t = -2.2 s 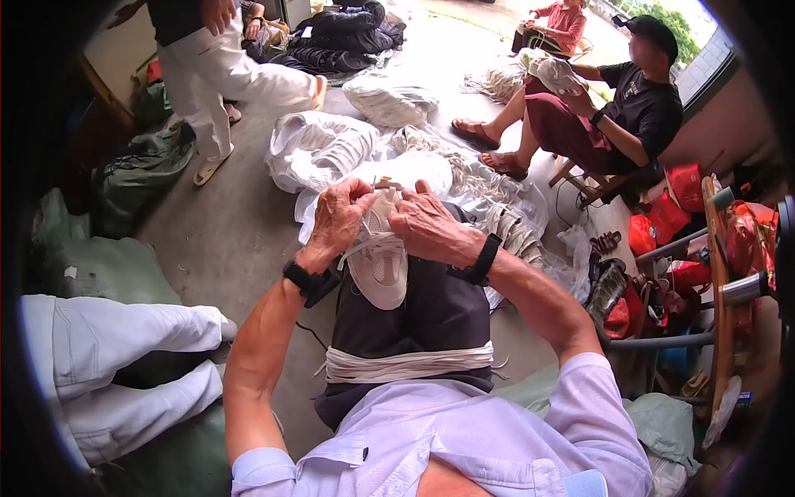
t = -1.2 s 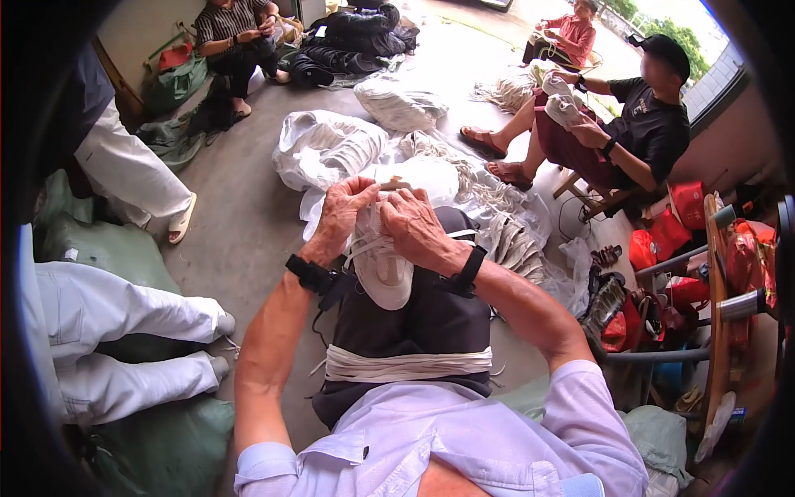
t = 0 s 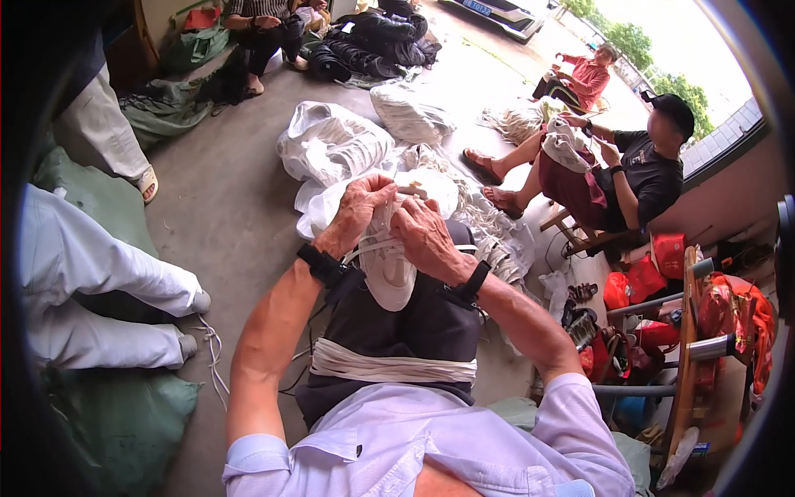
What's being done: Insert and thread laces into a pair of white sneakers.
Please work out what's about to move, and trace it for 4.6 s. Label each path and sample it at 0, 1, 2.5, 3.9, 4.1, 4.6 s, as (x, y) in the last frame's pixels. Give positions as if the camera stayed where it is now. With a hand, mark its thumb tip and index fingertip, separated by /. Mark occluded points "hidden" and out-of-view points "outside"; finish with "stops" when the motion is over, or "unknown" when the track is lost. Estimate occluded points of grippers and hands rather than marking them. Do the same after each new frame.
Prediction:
white shoelace: (379, 244) (406, 239) (402, 233) (397, 237) (399, 235) (427, 227)
left hand: (393, 185)/(397, 189) (383, 223)/(382, 222) (390, 220)/(388, 218) (392, 217)/(389, 215) (389, 215)/(384, 215) (392, 217)/(392, 211)
right hand: (396, 232)/(396, 225) (422, 205)/(427, 203) (416, 227)/(421, 220) (410, 227)/(416, 217) (426, 222)/(430, 220) (565, 231)/(569, 238)

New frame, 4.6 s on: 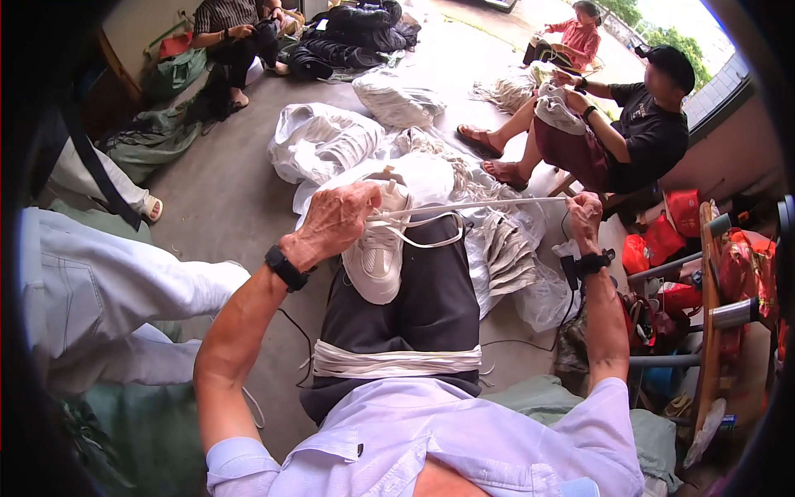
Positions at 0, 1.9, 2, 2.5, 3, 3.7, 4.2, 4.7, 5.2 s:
white shoelace: (416, 214) (378, 219) (379, 218) (354, 214) (390, 220) (400, 222) (400, 227) (379, 223) (395, 224)
left hand: (372, 210)/(371, 203) (340, 199)/(339, 203) (330, 194)/(326, 200) (138, 173)/(138, 180) (368, 208)/(373, 184) (347, 241)/(359, 161) unknown
right hand: (568, 199)/(573, 206) (411, 230)/(418, 236) (425, 223)/(431, 234) (405, 236)/(409, 214) (421, 224)/(424, 227) (482, 238)/(486, 241) (472, 254)/(476, 255) (470, 259)/(473, 261) (507, 276)/(510, 279)

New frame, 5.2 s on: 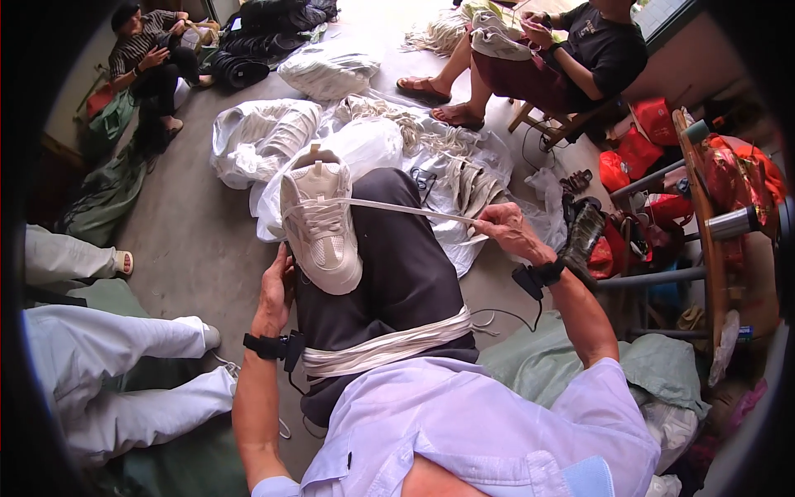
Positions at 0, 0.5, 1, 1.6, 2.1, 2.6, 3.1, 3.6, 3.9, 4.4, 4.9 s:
white shoelace: (345, 203) (347, 201) (347, 197) (342, 198) (342, 198) (338, 199) (328, 203) (309, 203) (303, 208) (310, 206) (314, 208)
left hand: (280, 243)/(307, 258) (266, 213)/(277, 216) (284, 207)/(297, 219) (281, 206)/(290, 211) (230, 211)/(241, 210) (193, 279)/(198, 264) (189, 344)/(185, 331) (159, 359)/(156, 346) (147, 357)/(145, 338) (209, 253)/(211, 243) (285, 212)/(288, 219)
right hand: (477, 225)/(482, 227) (559, 208)/(563, 215) (584, 185)/(581, 190) (585, 186)/(582, 195) (592, 186)/(588, 195) (596, 177)/(586, 174) (565, 158)/(560, 164) (369, 184)/(369, 179) (352, 202)/(355, 197) (354, 200)/(357, 197) (348, 197)/(351, 193)

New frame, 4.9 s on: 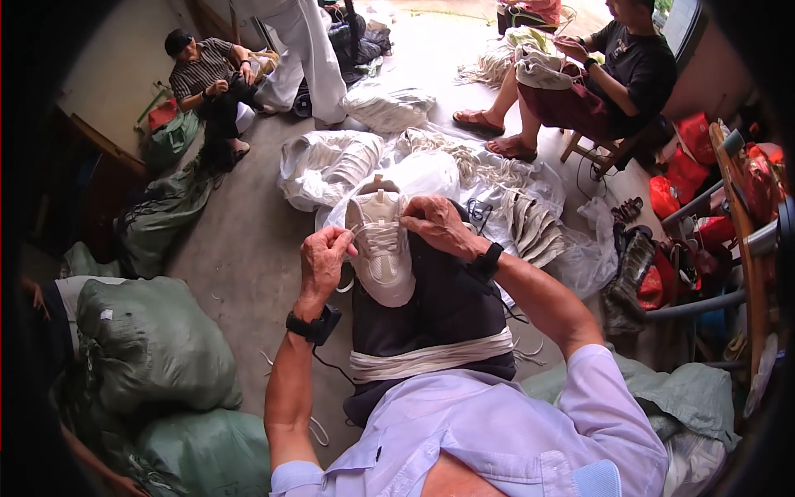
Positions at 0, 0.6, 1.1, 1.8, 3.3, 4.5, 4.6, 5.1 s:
white shoelace: (375, 230) (381, 231) (381, 231) (385, 228) (409, 212) (414, 218) (417, 219) (385, 232)
left hand: (349, 232)/(352, 239) (356, 224)/(354, 228) (354, 231)/(361, 216) (381, 206)/(378, 207) (371, 200)/(373, 202) (363, 229)/(365, 228) (356, 224)/(356, 220) (368, 215)/(366, 208)
right hand: (405, 222)/(409, 218) (407, 221)/(410, 217) (403, 222)/(397, 215) (363, 179)/(367, 181) (554, 163)/(557, 166) (574, 195)/(576, 198) (552, 195)/(556, 196) (404, 229)/(412, 227)

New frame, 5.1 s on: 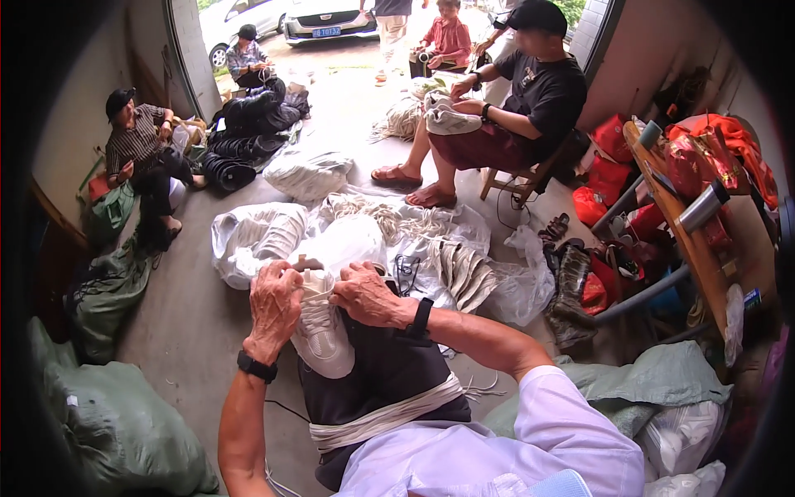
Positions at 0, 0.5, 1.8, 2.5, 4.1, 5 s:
left hand: (299, 290)/(296, 283) (300, 286)/(296, 281) (117, 361)/(117, 333) (128, 367)/(119, 341) (158, 327)/(159, 322) (284, 301)/(286, 307)
right hand: (335, 298)/(342, 295) (340, 302)/(339, 297) (437, 268)/(440, 264) (508, 215)/(502, 221) (343, 290)/(346, 287) (333, 292)/(338, 288)

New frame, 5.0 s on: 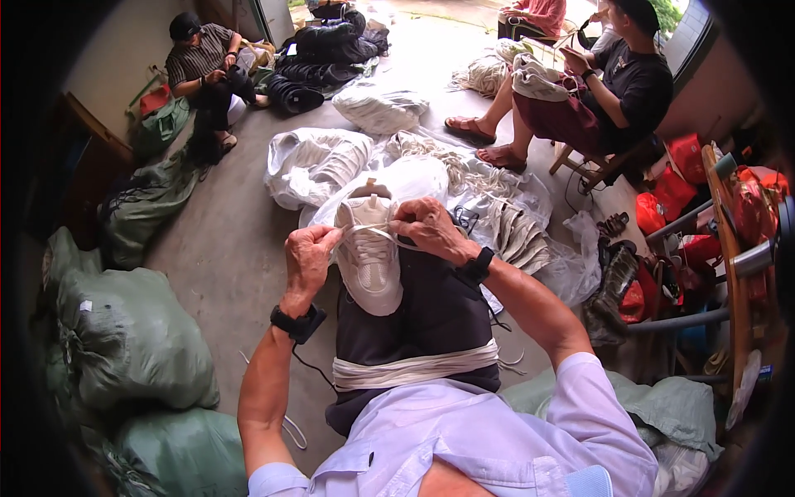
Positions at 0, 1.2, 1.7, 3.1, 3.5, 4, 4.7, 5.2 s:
white shoelace: (369, 232) (382, 237) (374, 236) (392, 219) (380, 225) (369, 222) (363, 229) (364, 231)
left hand: (339, 228)/(339, 235) (351, 221)/(348, 214) (366, 215)/(361, 212) (357, 196)/(360, 201) (310, 219)/(312, 215) (235, 230)/(240, 225) (239, 226)/(247, 219) (281, 221)/(283, 213)
right hand: (394, 228)/(399, 225) (389, 230)/(392, 214) (361, 194)/(365, 193) (508, 174)/(509, 173) (483, 179)/(483, 184) (507, 156)/(498, 158) (408, 213)/(408, 210) (411, 213)/(414, 210)

